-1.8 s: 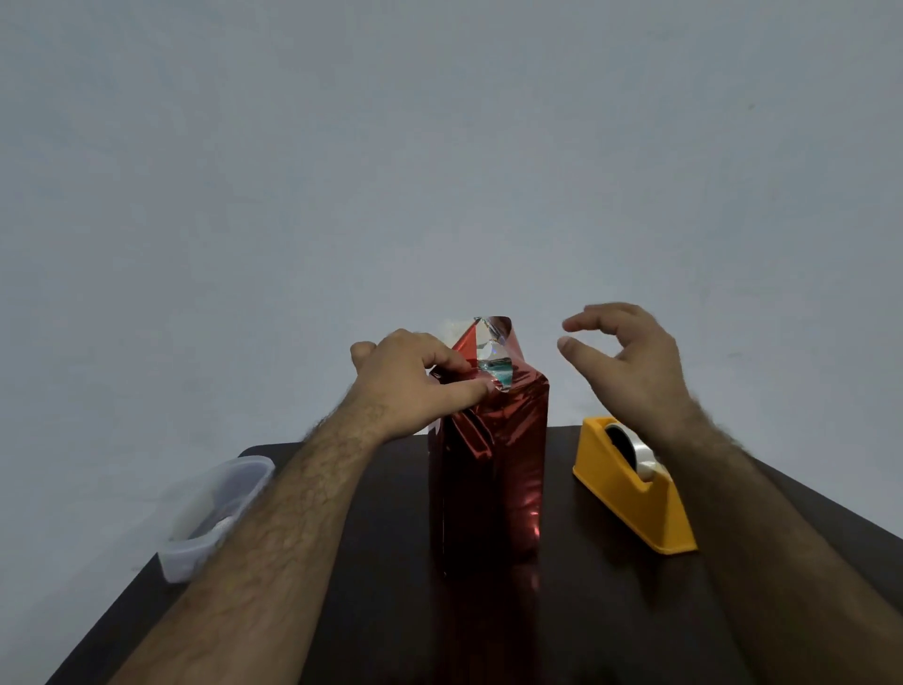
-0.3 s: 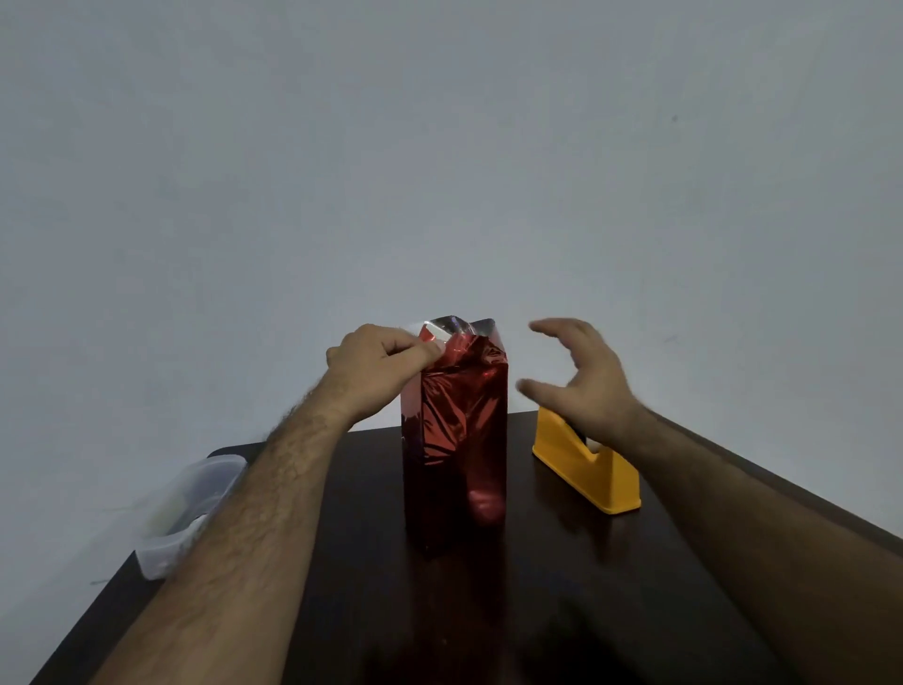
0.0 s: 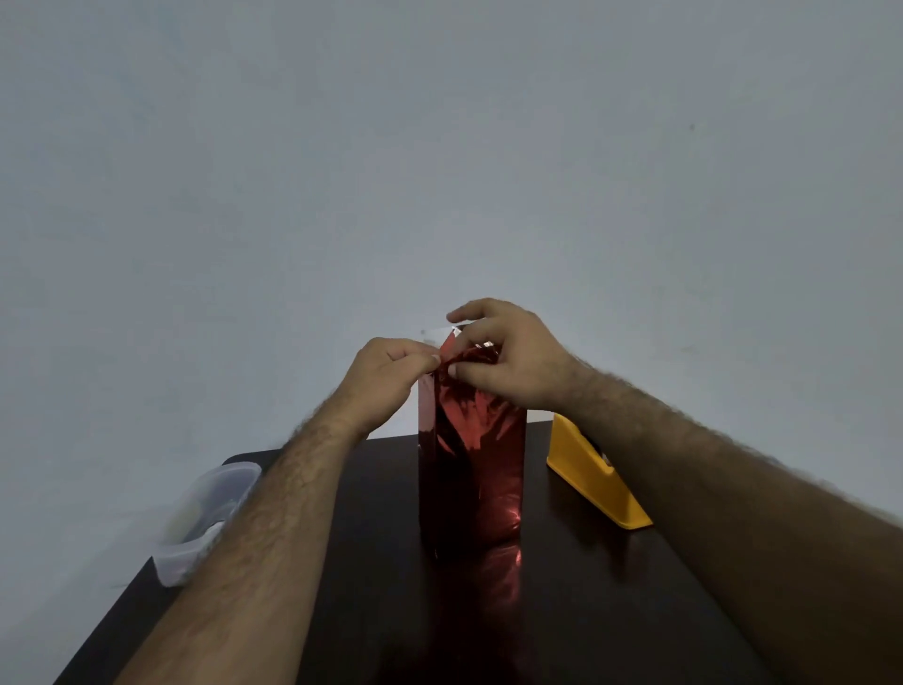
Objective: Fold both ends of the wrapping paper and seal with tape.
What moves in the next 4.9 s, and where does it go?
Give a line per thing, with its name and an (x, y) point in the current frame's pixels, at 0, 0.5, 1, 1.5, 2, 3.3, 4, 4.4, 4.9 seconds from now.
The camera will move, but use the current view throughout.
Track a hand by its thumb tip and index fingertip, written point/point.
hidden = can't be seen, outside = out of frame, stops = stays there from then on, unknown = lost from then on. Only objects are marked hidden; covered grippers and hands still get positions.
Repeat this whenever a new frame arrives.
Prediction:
left hand: (433, 358)/(452, 364) (436, 358)/(444, 364) (453, 383)/(438, 372) (449, 369)/(445, 377) (445, 372)/(449, 375) (463, 380)/(466, 367) stops
right hand: (453, 371)/(446, 356) (455, 368)/(450, 354) (465, 350)/(465, 348) (467, 361)/(465, 361) (462, 397)/(453, 346) (632, 437)/(643, 443) (636, 458)/(634, 457) (651, 465)/(657, 468) (650, 479)/(657, 479)

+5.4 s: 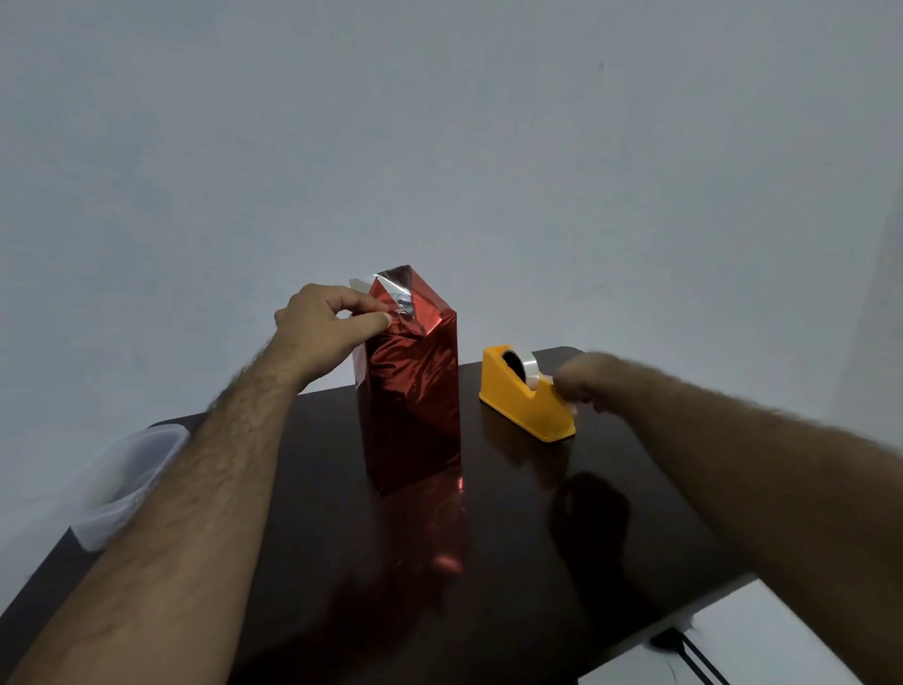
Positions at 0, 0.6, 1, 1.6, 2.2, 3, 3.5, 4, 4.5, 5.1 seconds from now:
left hand: (388, 311)/(388, 303) (388, 311)/(393, 304) (388, 310)/(394, 302) (385, 315)/(347, 275) (384, 315)/(346, 276) (382, 315)/(345, 277) (385, 313)/(347, 279) (387, 315)/(357, 277) (378, 316)/(391, 304) (403, 353)/(357, 283)
right hand: (570, 392)/(573, 395) (403, 281)/(406, 288) (399, 285)/(388, 286) (400, 304)/(385, 274) (399, 315)/(409, 298) (397, 294)/(380, 298) (403, 307)/(400, 301) (426, 275)/(426, 260) (398, 325)/(394, 304) (410, 268)/(405, 269)

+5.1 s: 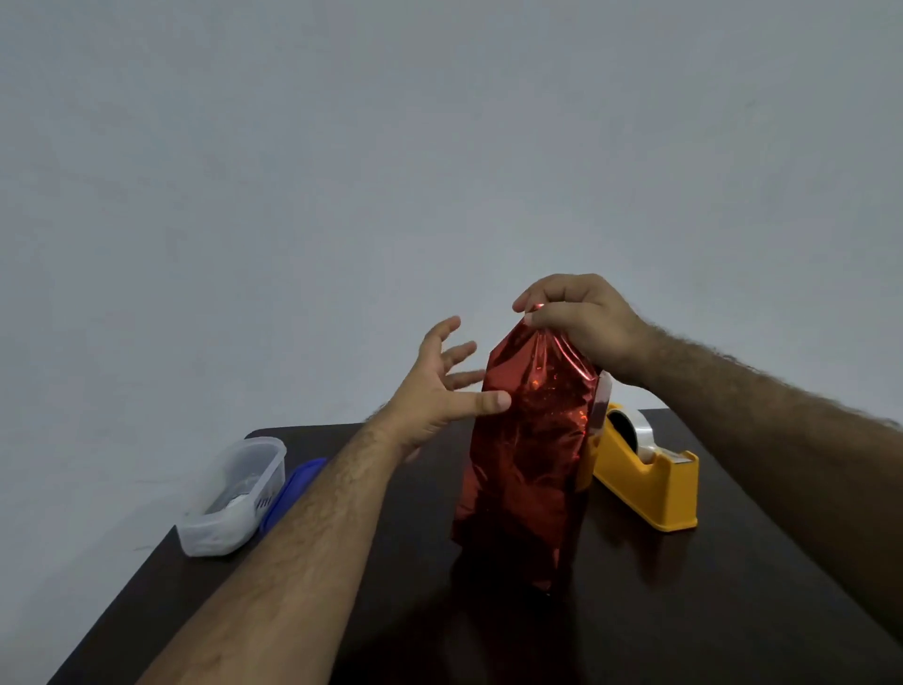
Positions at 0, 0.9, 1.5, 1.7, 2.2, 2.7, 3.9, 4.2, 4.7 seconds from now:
box wrapped in red foil paper: (528, 445) (525, 426) (531, 423) (531, 423) (527, 436) (530, 433) (523, 441) stops
left hand: (511, 408)/(466, 324) (530, 429)/(467, 341) (502, 344)/(500, 343) (517, 350)/(498, 313) (517, 378)/(522, 367) (540, 389)/(523, 334) (543, 377)/(531, 321) (539, 361)/(537, 348) (501, 316)/(519, 322)
right hand: (528, 316)/(523, 317) (491, 307)/(502, 310) (551, 286)/(548, 269) (626, 301)/(617, 297) (553, 345)/(541, 346) (560, 332)/(532, 346) (544, 340)/(526, 354) (546, 337)/(523, 350) (546, 360)/(529, 352)

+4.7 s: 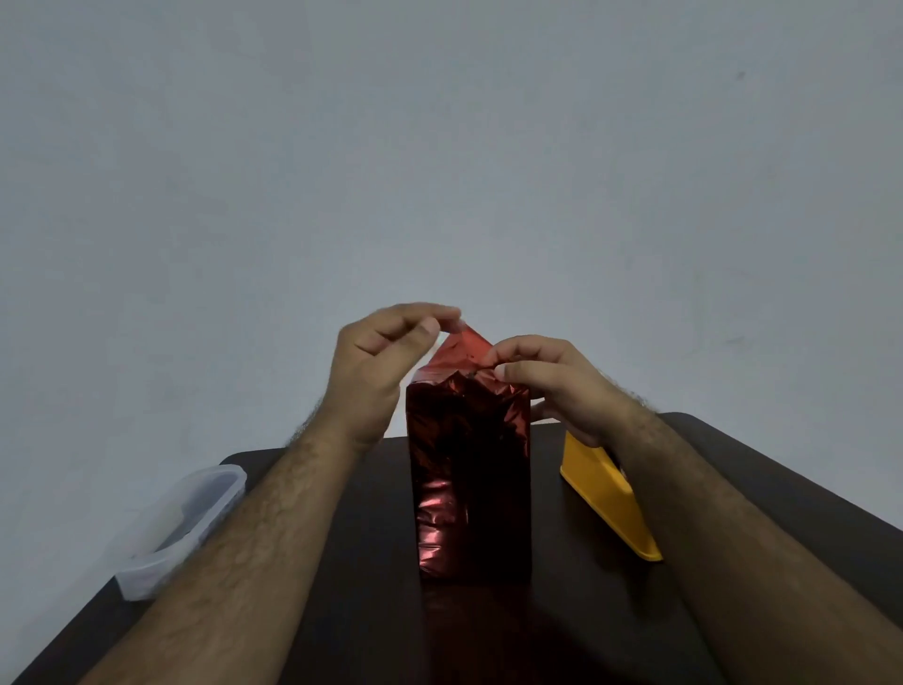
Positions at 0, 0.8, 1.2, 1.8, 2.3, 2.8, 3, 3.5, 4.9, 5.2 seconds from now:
left hand: (436, 327)/(458, 333) (495, 373)/(497, 360) (454, 371)/(483, 363) (463, 354)/(467, 381) (492, 389)/(492, 357) (499, 383)/(485, 353) (492, 382)/(482, 357) (490, 384)/(481, 361) (487, 384)/(484, 377) (488, 386)/(486, 370)
right hand: (500, 372)/(485, 364) (499, 375)/(477, 362) (501, 375)/(481, 360) (505, 377)/(484, 360) (506, 377)/(483, 360) (568, 381)/(560, 388) (644, 426)/(668, 447) (668, 471)/(676, 474) (682, 510)/(689, 500) (692, 509)/(699, 503)

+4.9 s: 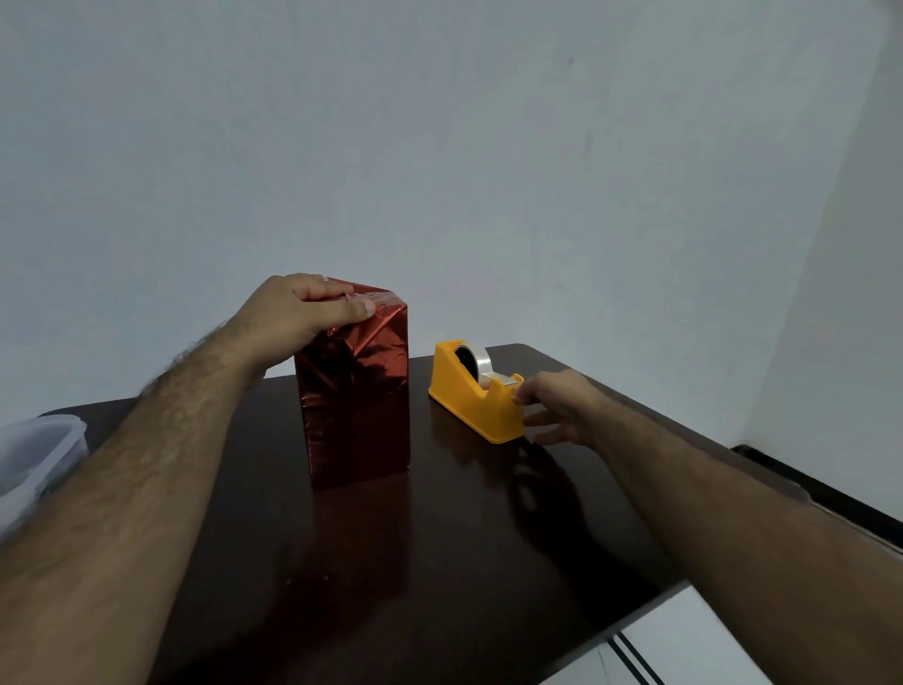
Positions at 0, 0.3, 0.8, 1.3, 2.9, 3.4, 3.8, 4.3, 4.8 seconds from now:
box wrapped in red foil paper: (356, 390) (355, 387) (357, 391) (358, 394) (356, 389) (358, 387) (359, 388) (358, 386) (352, 372)
left hand: (371, 304)/(369, 298) (372, 306)/(369, 294) (375, 310)/(374, 298) (385, 309)/(367, 289) (380, 299)/(356, 317) (381, 305)/(379, 292) (379, 307)/(372, 303) (381, 306)/(363, 311) (332, 290)/(327, 239)
right hand: (519, 402)/(523, 396) (525, 399)/(530, 397) (511, 417)/(511, 407) (420, 244)/(416, 251) (364, 295)/(372, 281) (367, 311)/(418, 295) (346, 302)/(391, 294) (349, 300)/(387, 305) (385, 189)/(360, 240)

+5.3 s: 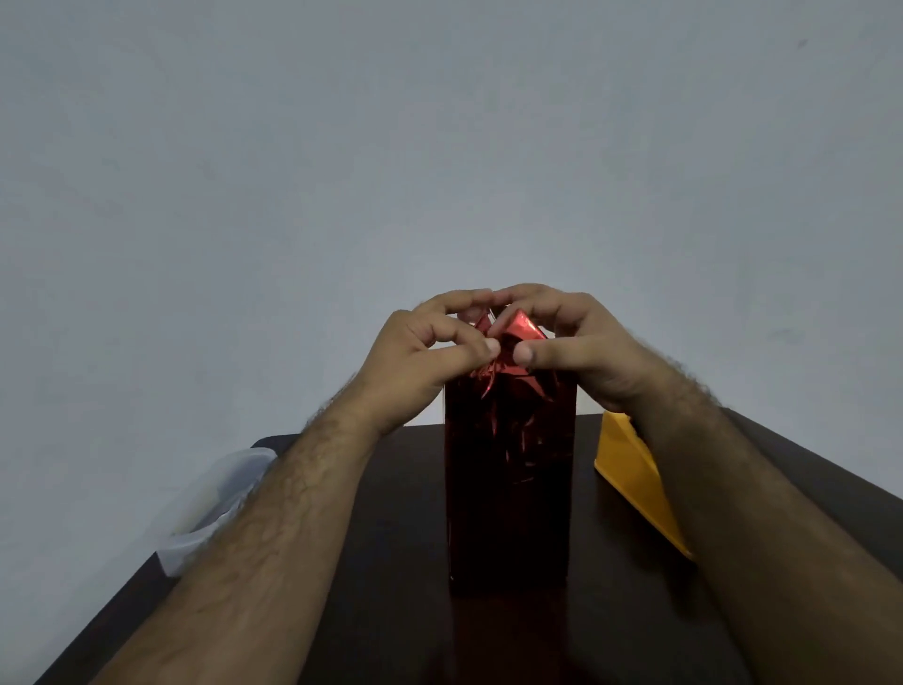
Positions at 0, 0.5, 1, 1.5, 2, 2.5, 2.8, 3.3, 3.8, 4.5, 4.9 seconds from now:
box wrapped in red foil paper: (509, 456) (502, 452) (491, 451) (496, 451) (495, 457) (476, 466) (455, 458) (464, 438) (456, 449) stops
left hand: (489, 351)/(493, 359) (482, 340)/(481, 352) (489, 331)/(496, 339) (480, 318)/(490, 329) (456, 291)/(461, 304) (516, 374)/(458, 275) (493, 371)/(450, 278) (454, 341)/(437, 314) (462, 319)/(458, 328) (447, 344)/(431, 316) (459, 322)/(404, 286)
right hand: (502, 351)/(494, 334) (513, 312)/(500, 319) (514, 308)/(527, 323) (524, 342)/(525, 346) (525, 368)/(530, 313) (496, 328)/(488, 341) (494, 349)/(499, 330) (477, 345)/(485, 338) (471, 333)/(483, 362) (478, 320)/(473, 344) (484, 317)/(478, 340)

